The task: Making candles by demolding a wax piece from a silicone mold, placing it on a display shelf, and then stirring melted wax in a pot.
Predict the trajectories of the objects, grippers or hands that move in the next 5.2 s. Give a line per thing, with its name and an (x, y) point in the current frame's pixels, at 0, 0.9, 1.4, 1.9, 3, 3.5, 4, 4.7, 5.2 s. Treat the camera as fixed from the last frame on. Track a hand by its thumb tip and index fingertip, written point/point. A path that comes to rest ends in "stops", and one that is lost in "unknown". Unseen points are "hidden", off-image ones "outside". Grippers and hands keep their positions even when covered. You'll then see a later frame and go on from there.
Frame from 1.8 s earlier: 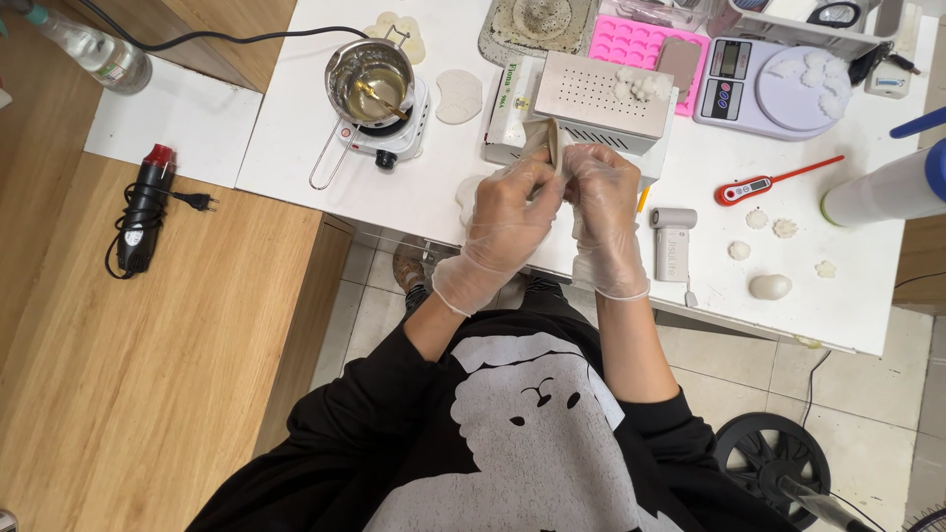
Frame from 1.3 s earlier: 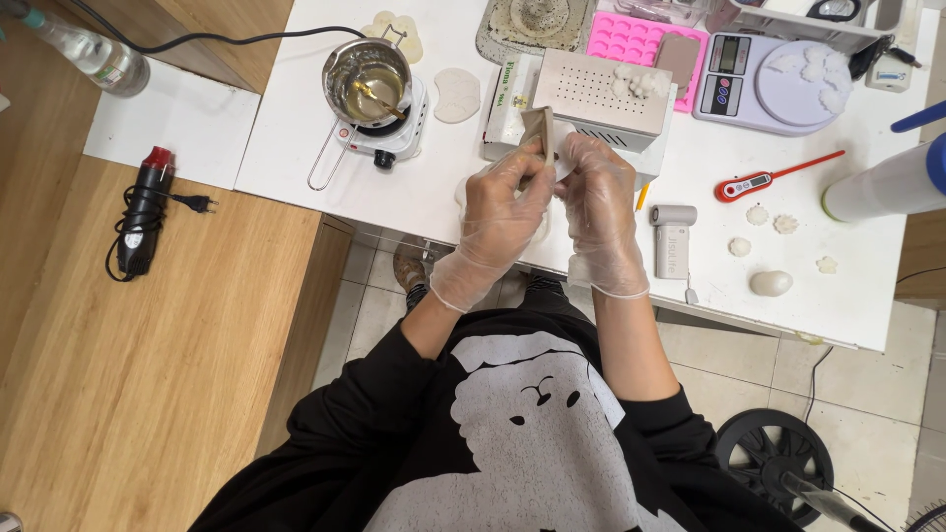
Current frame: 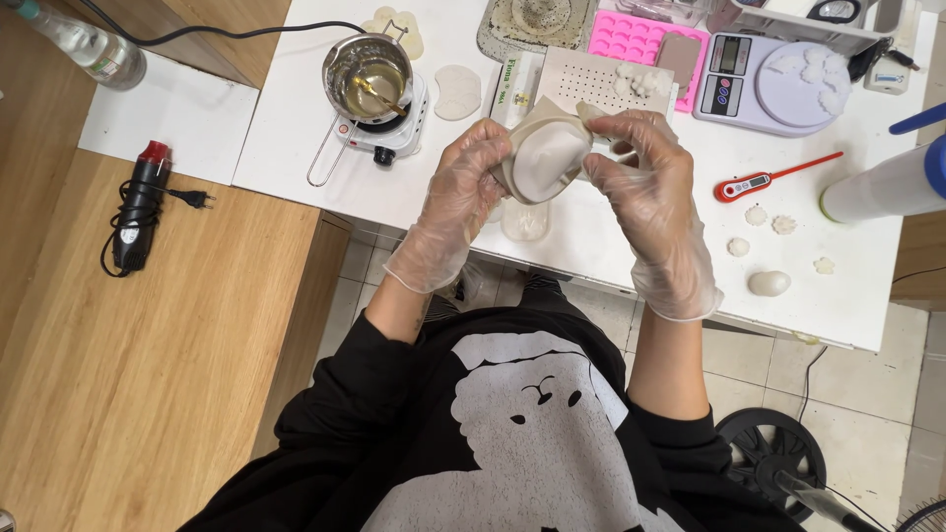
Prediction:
round beige silicone mold: (538, 151) (532, 149) (532, 151) (533, 153) (528, 155) (522, 155) (519, 154) (513, 157) (511, 157)
thin white wax disc: (548, 158) (539, 156) (538, 158) (539, 158) (533, 166) (526, 168) (526, 165) (518, 169) (514, 169)
left hand: (499, 138)/(506, 147) (493, 131)/(498, 140) (490, 131)/(497, 140) (493, 131)/(499, 140) (492, 137)/(497, 148) (488, 134)/(496, 142) (487, 132)/(495, 142) (483, 131)/(512, 132) (482, 130)/(514, 126)
right hand: (581, 166)/(587, 134) (578, 163)/(583, 124) (577, 164)/(583, 139) (572, 150)/(577, 145) (556, 162)/(557, 150) (554, 162)/(551, 156) (546, 159)/(547, 149) (542, 164)/(539, 162) (537, 168)/(535, 164)

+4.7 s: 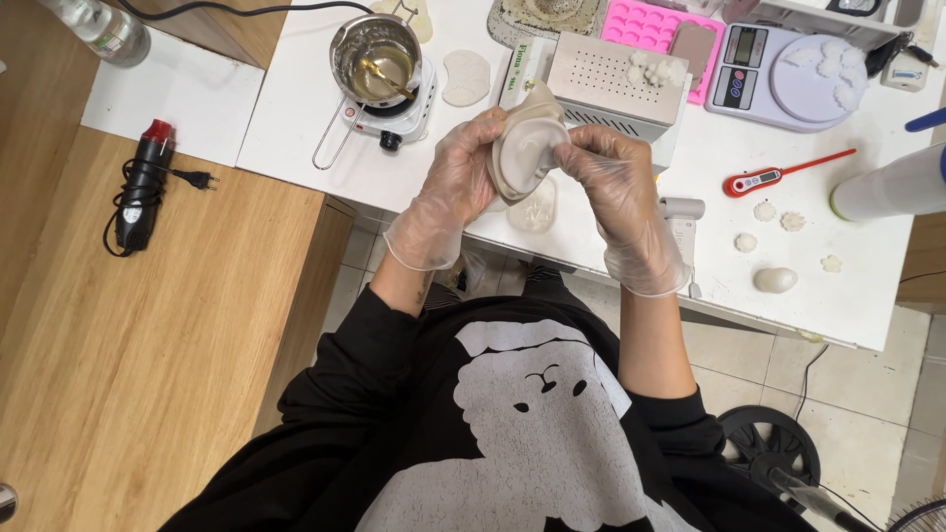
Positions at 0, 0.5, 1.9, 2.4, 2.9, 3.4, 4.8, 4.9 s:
round beige silicone mold: (525, 142) (522, 142) (527, 146) (519, 138) (512, 121) (510, 125) (521, 132) (523, 132)
thin white wax disc: (529, 154) (525, 154) (531, 156) (526, 138) (521, 130) (525, 122) (541, 131) (543, 132)
left hand: (495, 114)/(524, 116) (493, 113)/(526, 110) (500, 122)/(532, 121) (489, 112)/(511, 115) (483, 108)/(500, 112) (485, 106)/(508, 99) (507, 123)/(518, 131) (512, 125)/(520, 136)
right hand: (554, 149)/(551, 147) (550, 153)/(547, 149) (547, 143)/(551, 143) (551, 146)/(571, 107) (502, 165)/(533, 129) (522, 155)/(532, 133) (533, 141)/(532, 148) (538, 142)/(536, 153)

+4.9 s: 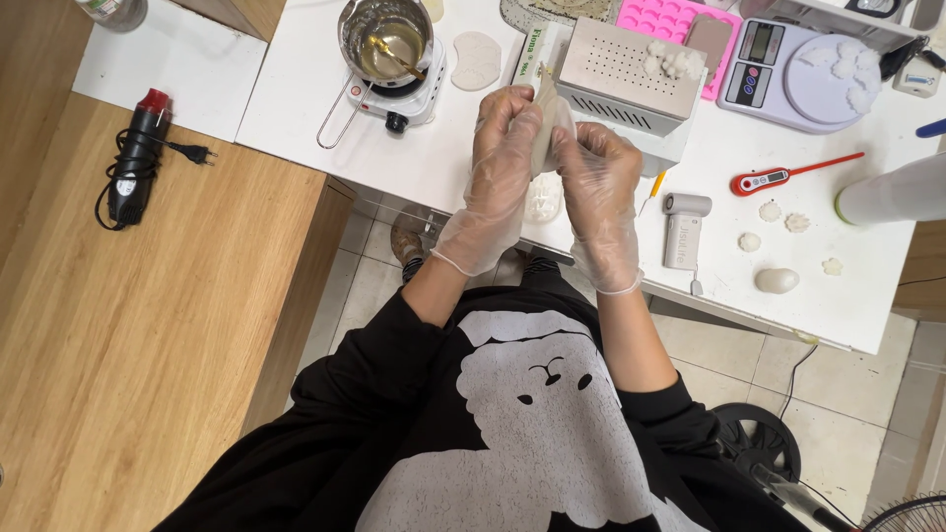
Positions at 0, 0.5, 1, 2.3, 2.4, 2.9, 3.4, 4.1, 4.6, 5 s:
round beige silicone mold: (542, 121) (531, 122) (531, 129) (539, 138) (545, 148) (538, 151) (540, 131) (608, 64) (595, 49) (603, 46)
thin white wax disc: (563, 121) (559, 117) (562, 120) (552, 137) (554, 148) (554, 159) (559, 119) (678, 38) (715, 36) (696, 48)
left hand: (531, 113)/(538, 124) (503, 96)/(536, 93) (500, 100)/(532, 92) (504, 107)/(518, 115) (512, 114)/(525, 122) (520, 115)/(532, 132) (519, 89)/(533, 107) (580, 32)/(586, 46) (584, 6)/(585, 25) (596, 10)/(578, 10)
right hand: (558, 132)/(555, 143) (537, 149)/(552, 133) (562, 140)/(562, 138) (582, 125)/(583, 88) (575, 139)/(551, 104) (576, 148)/(571, 120) (582, 103)/(584, 111) (716, 21)/(692, 38) (757, 24)/(736, 40) (736, 30)/(712, 44)

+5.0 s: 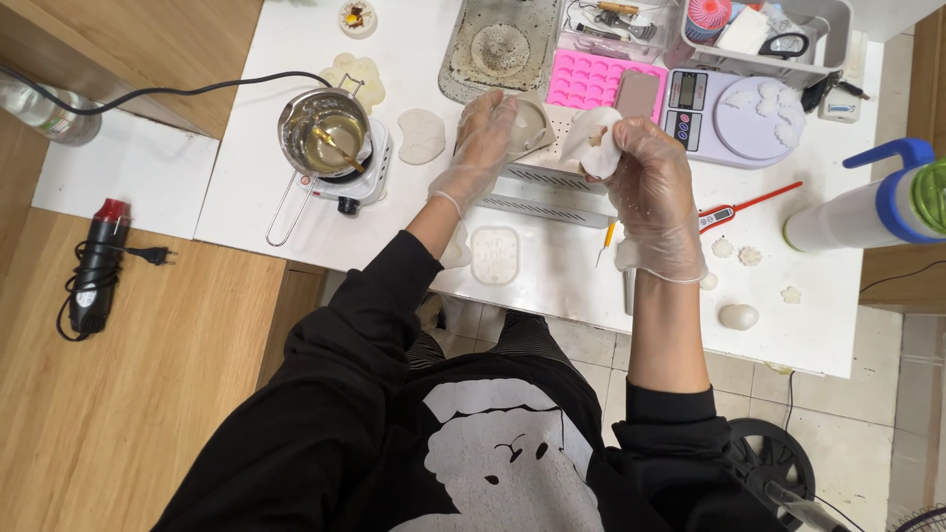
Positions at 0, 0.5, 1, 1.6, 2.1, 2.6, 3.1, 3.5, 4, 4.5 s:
thin white wax disc: (594, 142) (514, 156) (493, 178) (479, 175) (475, 181) (473, 181) (477, 188) (498, 204) (498, 200) (482, 200)
left hand: (510, 97)/(498, 93) (467, 122)/(548, 142) (430, 131)/(506, 117) (438, 139)/(484, 114) (436, 143)/(487, 121) (416, 146)/(477, 120) (423, 147)/(496, 126) (472, 155)/(526, 155) (460, 147)/(528, 145) (445, 151)/(493, 132)
right hand: (626, 125)/(608, 137) (556, 140)/(530, 146) (523, 170)/(520, 182) (526, 169)/(520, 173) (497, 182)/(501, 201) (512, 191)/(504, 209) (499, 206)/(503, 215) (519, 193)/(527, 182) (530, 177)/(538, 197) (556, 197)/(535, 173)

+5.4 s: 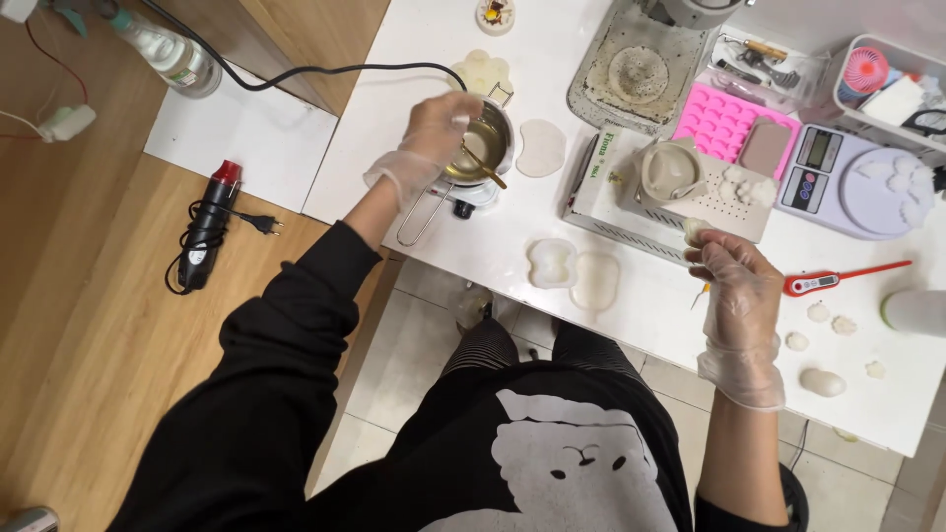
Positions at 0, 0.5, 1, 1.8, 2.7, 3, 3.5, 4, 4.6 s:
left hand: (462, 131)/(484, 109) (484, 136)/(493, 120) (496, 220)/(497, 229) (472, 221)/(473, 231) (672, 195)/(685, 173) (672, 197)/(679, 181) (673, 197)/(682, 179) (594, 227)/(587, 224) (547, 244)/(544, 244)
right hand: (710, 245)/(701, 234) (822, 199)/(804, 191) (826, 168)/(807, 163) (781, 188)/(773, 176) (699, 183)/(702, 184) (690, 187)/(692, 183) (704, 172)/(703, 177) (544, 113)/(541, 105) (470, 126)/(469, 116)

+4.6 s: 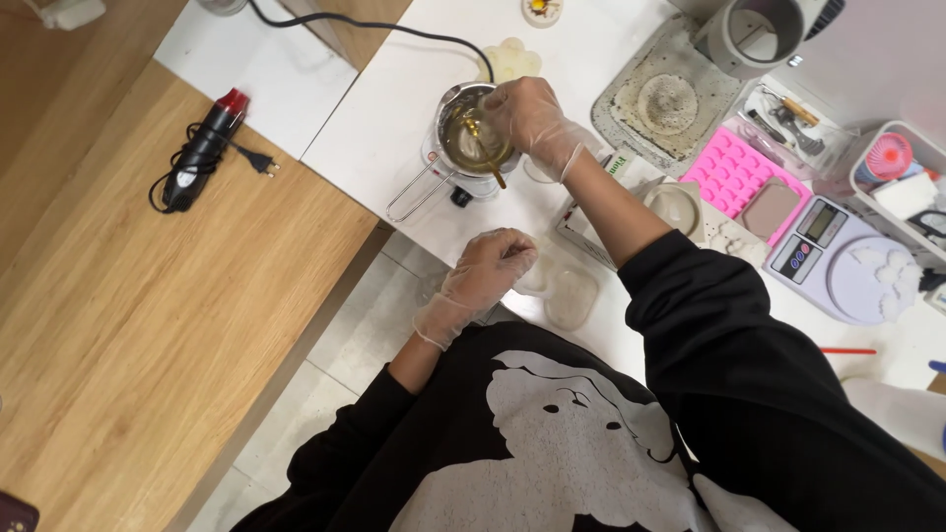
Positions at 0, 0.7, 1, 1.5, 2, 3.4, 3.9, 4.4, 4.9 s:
round beige silicone mold: (671, 210) (671, 210) (685, 209) (685, 211) (684, 210) (644, 186) stops
left hand: (532, 256)/(530, 254) (665, 214)/(679, 195) (678, 233)/(700, 194) (682, 225)/(690, 191) (676, 212)/(678, 194) (628, 181)/(630, 165) (627, 194)/(636, 172) (645, 186)/(641, 166) (638, 196)/(635, 171)
right hand: (487, 117)/(489, 106) (735, 200)/(738, 186) (689, 237)/(703, 215) (695, 235)/(705, 215) (691, 239)/(704, 218) (672, 193)/(671, 163) (672, 191)/(673, 156) (672, 196)/(671, 164) (671, 197)/(666, 167)

